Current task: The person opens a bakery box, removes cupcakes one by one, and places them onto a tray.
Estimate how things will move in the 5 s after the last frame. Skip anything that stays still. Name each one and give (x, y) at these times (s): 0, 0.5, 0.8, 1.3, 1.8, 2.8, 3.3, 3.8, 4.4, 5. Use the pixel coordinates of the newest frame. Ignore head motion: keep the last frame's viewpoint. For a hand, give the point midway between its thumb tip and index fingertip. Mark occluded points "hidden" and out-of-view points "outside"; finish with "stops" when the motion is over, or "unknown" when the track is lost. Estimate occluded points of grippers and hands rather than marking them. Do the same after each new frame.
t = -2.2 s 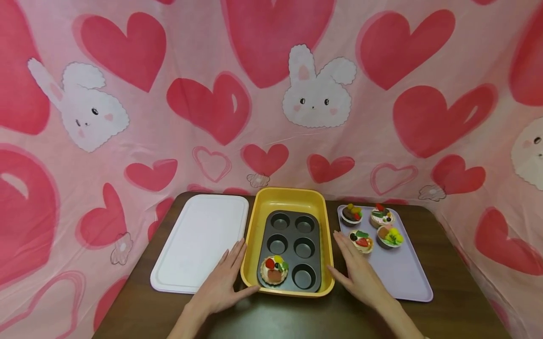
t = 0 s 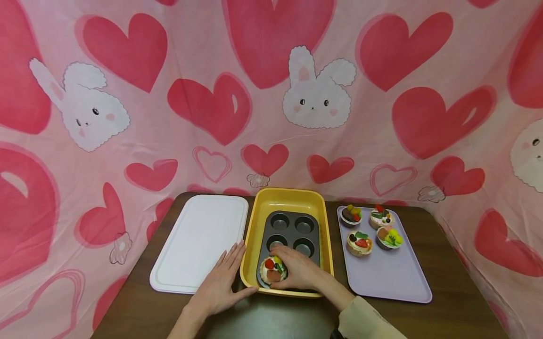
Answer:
cream cupcake with fruit and brown biscuit topping: (273, 270) (273, 271) (273, 271) (274, 262) (279, 253) (288, 246) (300, 247) (314, 248) (340, 249) (370, 260)
right hand: (268, 273) (269, 274) (269, 275) (271, 264) (274, 257) (286, 248) (298, 248) (313, 249) (340, 250) (371, 263)

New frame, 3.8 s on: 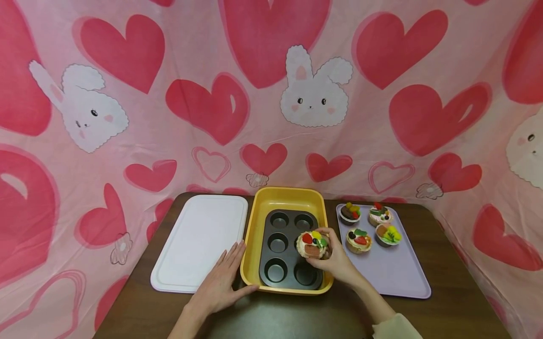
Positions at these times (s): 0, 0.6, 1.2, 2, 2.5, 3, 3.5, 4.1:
cream cupcake with fruit and brown biscuit topping: (313, 246) (340, 246) (369, 257) (395, 267) stops
right hand: (313, 246) (340, 247) (370, 260) (399, 269) stops

